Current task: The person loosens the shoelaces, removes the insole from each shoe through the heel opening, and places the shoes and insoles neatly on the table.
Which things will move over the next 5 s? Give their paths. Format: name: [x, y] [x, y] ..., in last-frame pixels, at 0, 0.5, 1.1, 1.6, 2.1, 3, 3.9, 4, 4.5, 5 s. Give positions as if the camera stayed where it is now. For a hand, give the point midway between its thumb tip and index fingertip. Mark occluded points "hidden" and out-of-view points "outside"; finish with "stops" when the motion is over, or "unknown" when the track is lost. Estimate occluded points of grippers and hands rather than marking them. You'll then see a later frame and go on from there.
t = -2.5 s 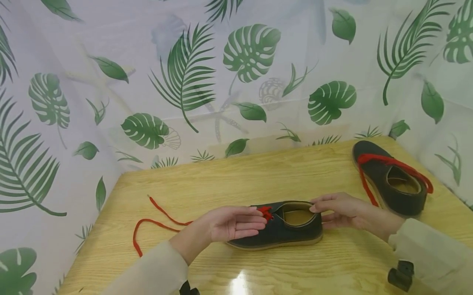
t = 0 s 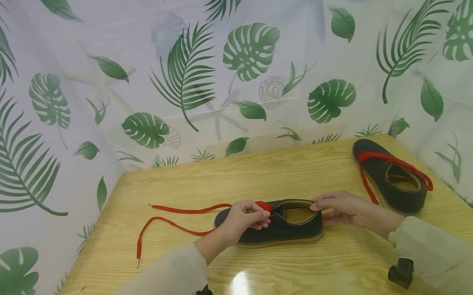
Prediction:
left hand: [273, 209] [263, 201] [273, 206] [270, 205] [266, 208] [266, 199] [266, 189] [267, 190] [271, 190] [275, 194]

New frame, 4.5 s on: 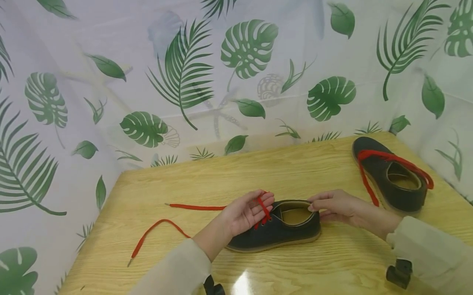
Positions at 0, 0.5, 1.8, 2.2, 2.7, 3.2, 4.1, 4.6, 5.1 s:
red shoelace: [221, 208] [222, 208] [221, 192] [207, 192] [192, 196] [185, 198] [179, 211] [183, 213] [187, 216]
left hand: [270, 189] [274, 193] [214, 170] [193, 172] [166, 176] [151, 179] [111, 193] unknown

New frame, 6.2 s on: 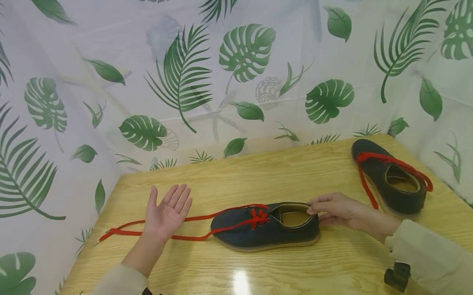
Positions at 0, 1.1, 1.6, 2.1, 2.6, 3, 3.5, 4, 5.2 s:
left hand: [180, 181] [258, 204] [263, 210] stops
right hand: [307, 203] [307, 203] [307, 204] [307, 203] [307, 203] [306, 202] [300, 192] [287, 203] [284, 207]

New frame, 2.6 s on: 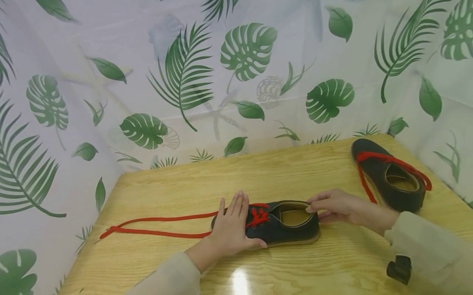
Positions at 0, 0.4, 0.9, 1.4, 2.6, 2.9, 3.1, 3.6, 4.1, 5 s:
right hand: [307, 202] [306, 201] [301, 190] [288, 202] [284, 205] [285, 207] [287, 207] [290, 214] [294, 212] [285, 200]

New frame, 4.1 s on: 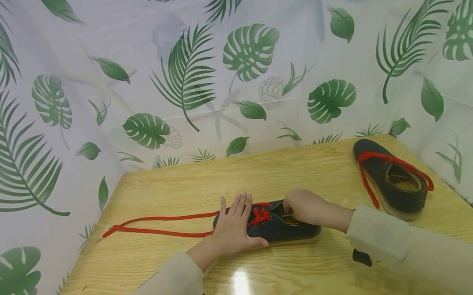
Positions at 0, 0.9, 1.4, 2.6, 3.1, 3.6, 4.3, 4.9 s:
tan insole: [291, 220] [294, 215] [298, 212] stops
right hand: [295, 212] [287, 200] [297, 196] [304, 196] [312, 209] [316, 204] [328, 203] [315, 206]

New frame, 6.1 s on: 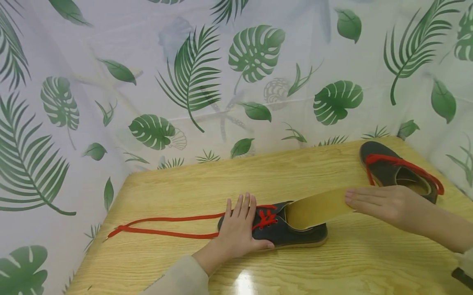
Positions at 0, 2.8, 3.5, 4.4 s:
tan insole: [324, 207] hidden [398, 248] [398, 248]

